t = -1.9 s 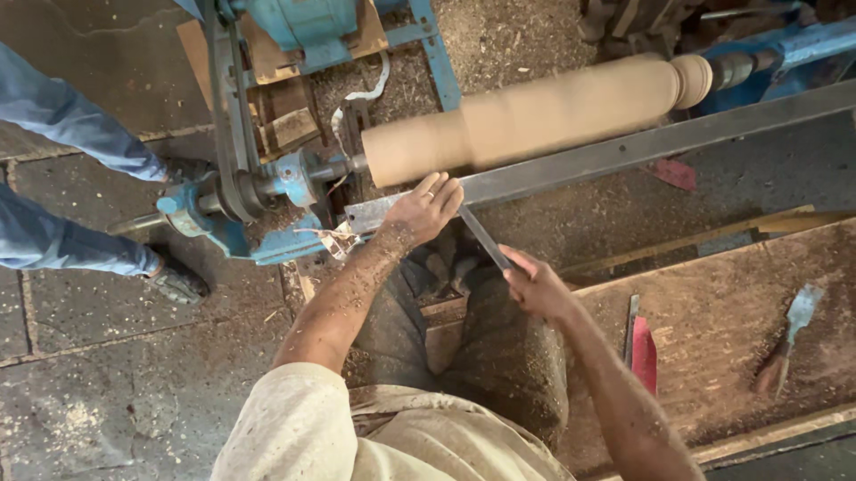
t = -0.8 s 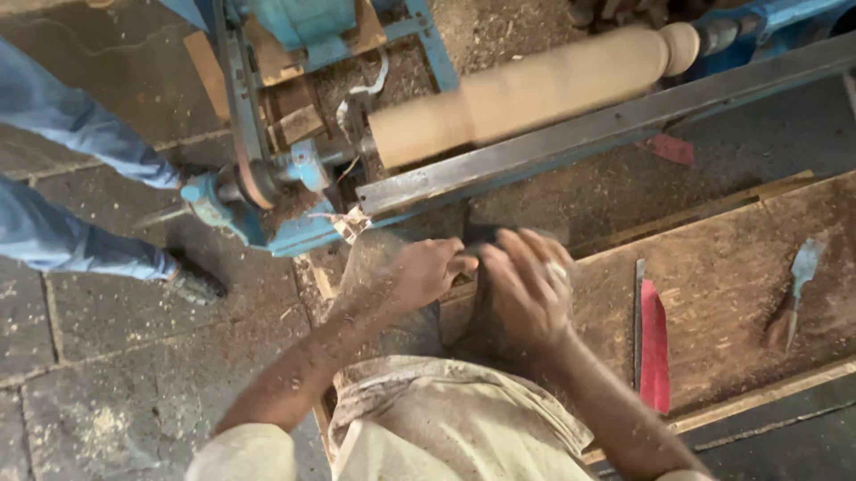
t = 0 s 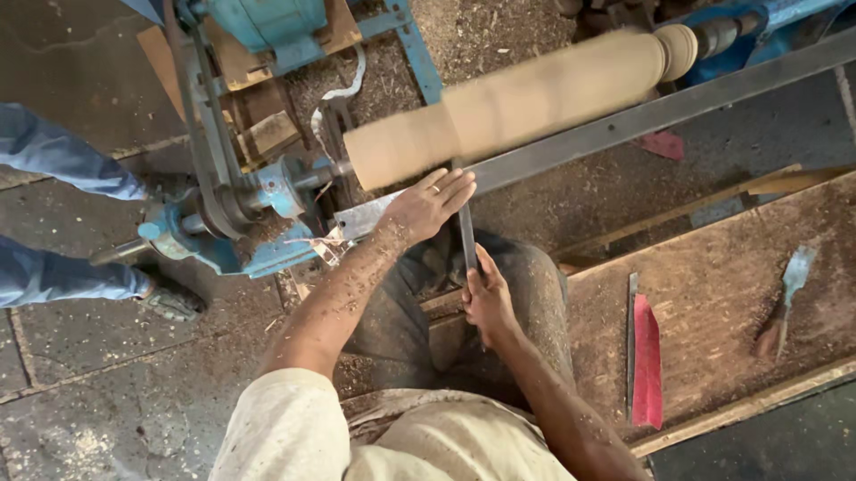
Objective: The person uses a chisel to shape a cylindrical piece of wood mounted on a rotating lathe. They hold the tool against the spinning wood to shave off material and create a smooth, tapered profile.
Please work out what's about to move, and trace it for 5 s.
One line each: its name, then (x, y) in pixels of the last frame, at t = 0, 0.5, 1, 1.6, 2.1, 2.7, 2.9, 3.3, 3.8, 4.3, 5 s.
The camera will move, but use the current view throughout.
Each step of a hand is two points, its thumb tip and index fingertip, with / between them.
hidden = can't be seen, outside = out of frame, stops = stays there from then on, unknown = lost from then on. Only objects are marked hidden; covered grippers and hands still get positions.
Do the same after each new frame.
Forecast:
long flat steel chisel: (468, 246) (480, 236) (476, 238) (463, 246) (468, 242) (458, 242) (447, 246) (465, 242) (460, 241) (447, 249) (452, 243)
left hand: (447, 210)/(470, 184) (452, 212)/(464, 186) (449, 210)/(459, 184) (451, 205)/(467, 178) (437, 214)/(442, 188) (432, 213)/(442, 185) (432, 213)/(444, 186) (435, 211)/(441, 184) (433, 212)/(441, 185) (434, 214)/(447, 184) (417, 218)/(418, 191)
right hand: (470, 273)/(475, 248) (490, 269)/(486, 243) (489, 269)/(486, 248) (458, 268)/(463, 244) (479, 268)/(474, 245) (467, 273)/(464, 252) (449, 279)/(452, 255) (476, 271)/(470, 247) (473, 270)/(468, 249) (444, 278)/(448, 256) (471, 270)/(465, 248)

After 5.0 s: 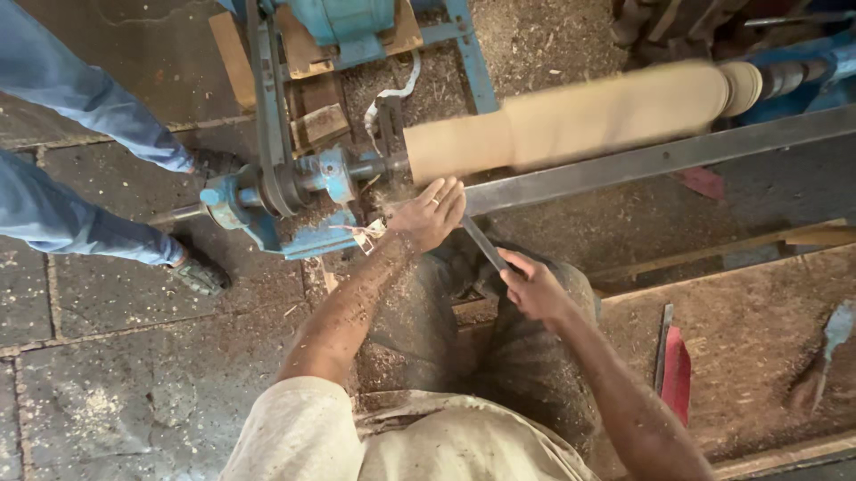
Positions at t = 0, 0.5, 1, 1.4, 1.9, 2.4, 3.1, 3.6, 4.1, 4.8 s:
long flat steel chisel: (488, 249) (470, 252) (476, 258) (487, 250) (472, 258) (465, 258) (468, 251) (461, 255) (449, 259) (462, 253)
left hand: (456, 220)/(461, 193) (455, 219)/(468, 193) (451, 221)/(466, 197) (454, 219)/(465, 194) (457, 218)/(475, 193) (458, 221)/(477, 196) (441, 222)/(450, 198) (440, 222)/(450, 199) (435, 224)/(449, 199) (433, 218)/(443, 195)
right hand: (504, 277)/(498, 255) (472, 285)/(473, 265) (480, 284)/(479, 264) (500, 274)/(493, 256) (472, 281)/(472, 264) (457, 281)/(468, 258) (476, 278)/(473, 253) (468, 283)/(469, 261) (446, 287)/(453, 262) (469, 275)/(467, 251)

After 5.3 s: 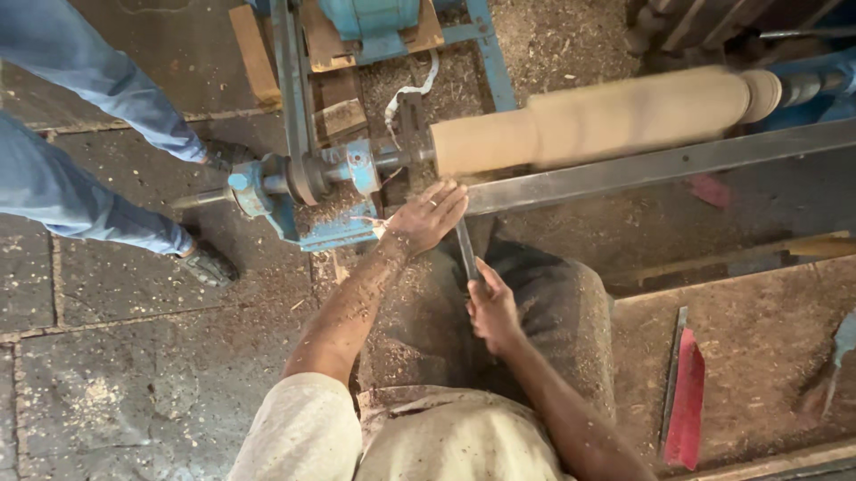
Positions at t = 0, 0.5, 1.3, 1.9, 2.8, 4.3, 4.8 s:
long flat steel chisel: (467, 254) (464, 256) (483, 246) (469, 252) (481, 248) stops
left hand: (450, 219)/(463, 195) (450, 221)/(462, 197) (455, 222)/(457, 193) (455, 218)/(470, 193) (462, 215)/(470, 192) (469, 215)/(483, 192) (464, 217)/(476, 193)
right hand: (471, 284)/(474, 261) (463, 285)/(466, 262) (494, 269)/(489, 246) (470, 280)/(470, 259) (487, 278)/(486, 256) stops

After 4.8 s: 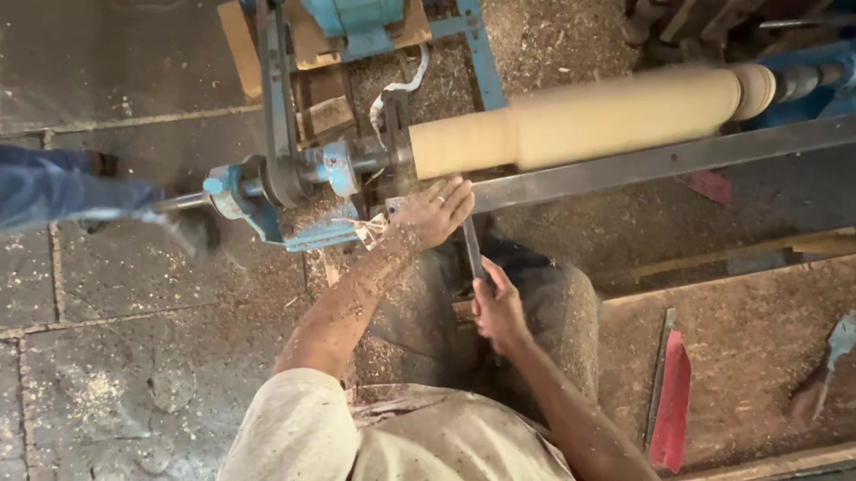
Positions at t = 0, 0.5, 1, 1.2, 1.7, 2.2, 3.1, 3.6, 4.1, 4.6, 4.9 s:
long flat steel chisel: (473, 251) (493, 245) (487, 249) (485, 250) (498, 248) (500, 244) (484, 242) (438, 291) (490, 257) stops
left hand: (456, 218)/(468, 194) (461, 215)/(464, 189) (474, 216)/(490, 191) (476, 216)/(493, 190) (475, 216)/(481, 193) (478, 210)/(489, 185) (485, 206)/(502, 180) (461, 305)/(462, 260) (491, 270)/(491, 274) (485, 213)/(510, 192) (486, 213)/(514, 194)
right hand: (475, 282)/(478, 260) (503, 268)/(498, 247) (489, 279)/(488, 262) (481, 276)/(485, 258) (506, 279)/(501, 259) (507, 273)/(505, 256) (478, 267)/(482, 253) (464, 311)/(454, 281) (485, 305)/(483, 292) (487, 293)/(496, 269) (484, 289)/(495, 264)

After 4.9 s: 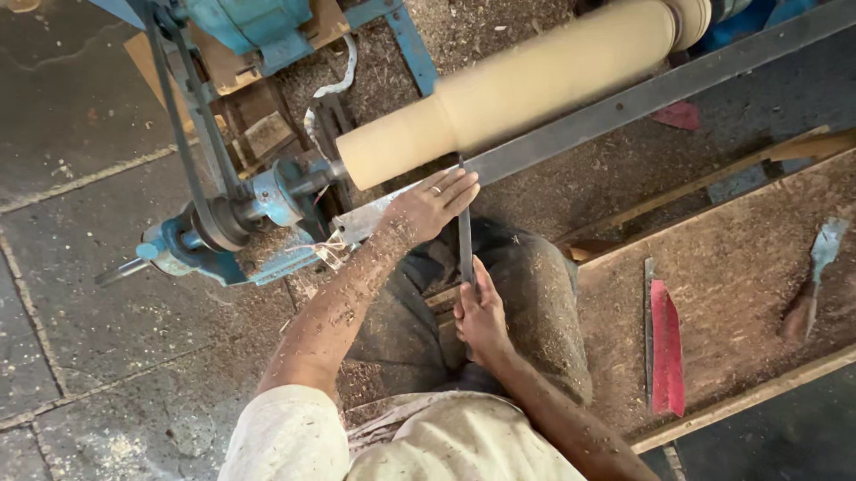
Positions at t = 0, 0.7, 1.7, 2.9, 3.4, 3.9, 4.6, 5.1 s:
long flat steel chisel: (465, 246) (468, 249) (468, 244) (491, 234) (467, 242) (475, 245) (489, 243) (483, 245)
right hand: (463, 287)/(472, 258) (465, 285)/(473, 257) (467, 280)/(473, 252) (504, 271)/(502, 241) (467, 277)/(472, 249) (475, 276)/(477, 246) (497, 272)/(493, 245) (486, 276)/(489, 245)

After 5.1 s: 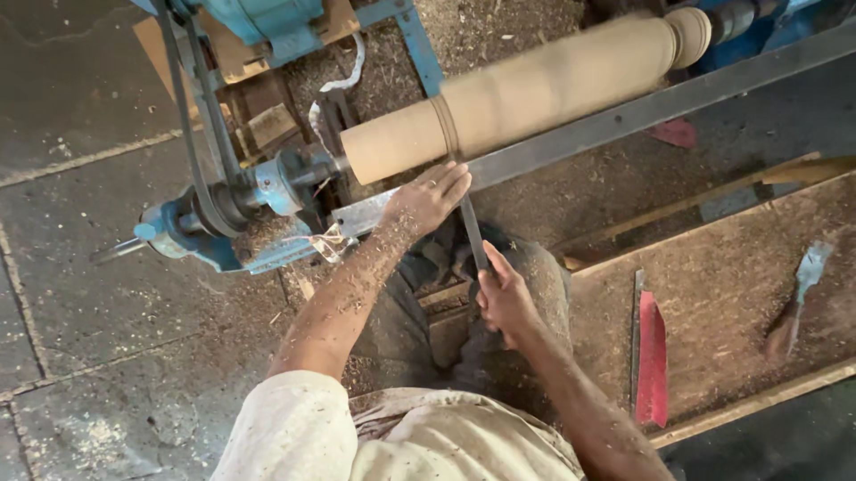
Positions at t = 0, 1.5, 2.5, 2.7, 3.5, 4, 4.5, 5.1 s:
long flat steel chisel: (477, 244) (478, 243) (476, 242) (477, 243) (489, 238) (471, 241) (465, 243) (496, 234)
right hand: (480, 275)/(483, 245) (486, 268)/(482, 244) (479, 265)/(478, 239) (478, 265)/(479, 239) (501, 267)/(496, 239) (480, 269)/(476, 246) (468, 268)/(468, 244) (511, 257)/(505, 235)

